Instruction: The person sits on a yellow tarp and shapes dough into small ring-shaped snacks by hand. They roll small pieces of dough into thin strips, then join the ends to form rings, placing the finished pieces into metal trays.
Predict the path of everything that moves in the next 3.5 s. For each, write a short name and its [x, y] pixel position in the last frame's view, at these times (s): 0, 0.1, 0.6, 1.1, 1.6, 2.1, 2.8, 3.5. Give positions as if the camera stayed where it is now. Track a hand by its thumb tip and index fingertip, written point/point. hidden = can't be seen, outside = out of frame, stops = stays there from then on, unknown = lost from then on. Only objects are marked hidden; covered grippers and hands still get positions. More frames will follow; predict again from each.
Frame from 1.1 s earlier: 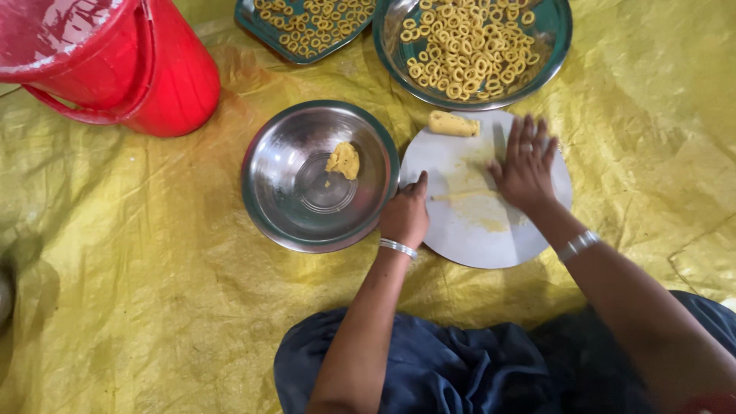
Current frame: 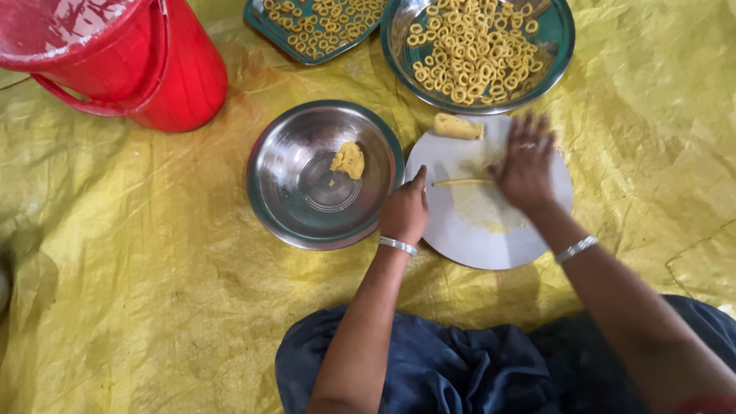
thin yellow dough strip: [484, 181] [490, 186] [486, 196] [487, 189] [485, 186] [492, 195] [491, 192] [485, 187]
left hand: [424, 189]/[425, 165] [418, 184]/[419, 162] [361, 162]/[346, 140] [372, 161]/[367, 143] [376, 160]/[372, 143] [382, 163]/[377, 145] [387, 163]/[381, 147] [387, 163]/[383, 147]
right hand: [484, 163]/[519, 114] [451, 194]/[473, 139] [411, 224]/[417, 171] [408, 205]/[419, 152] [406, 200]/[416, 151] [421, 257]/[432, 203] [440, 266]/[452, 212] [451, 237]/[471, 192]

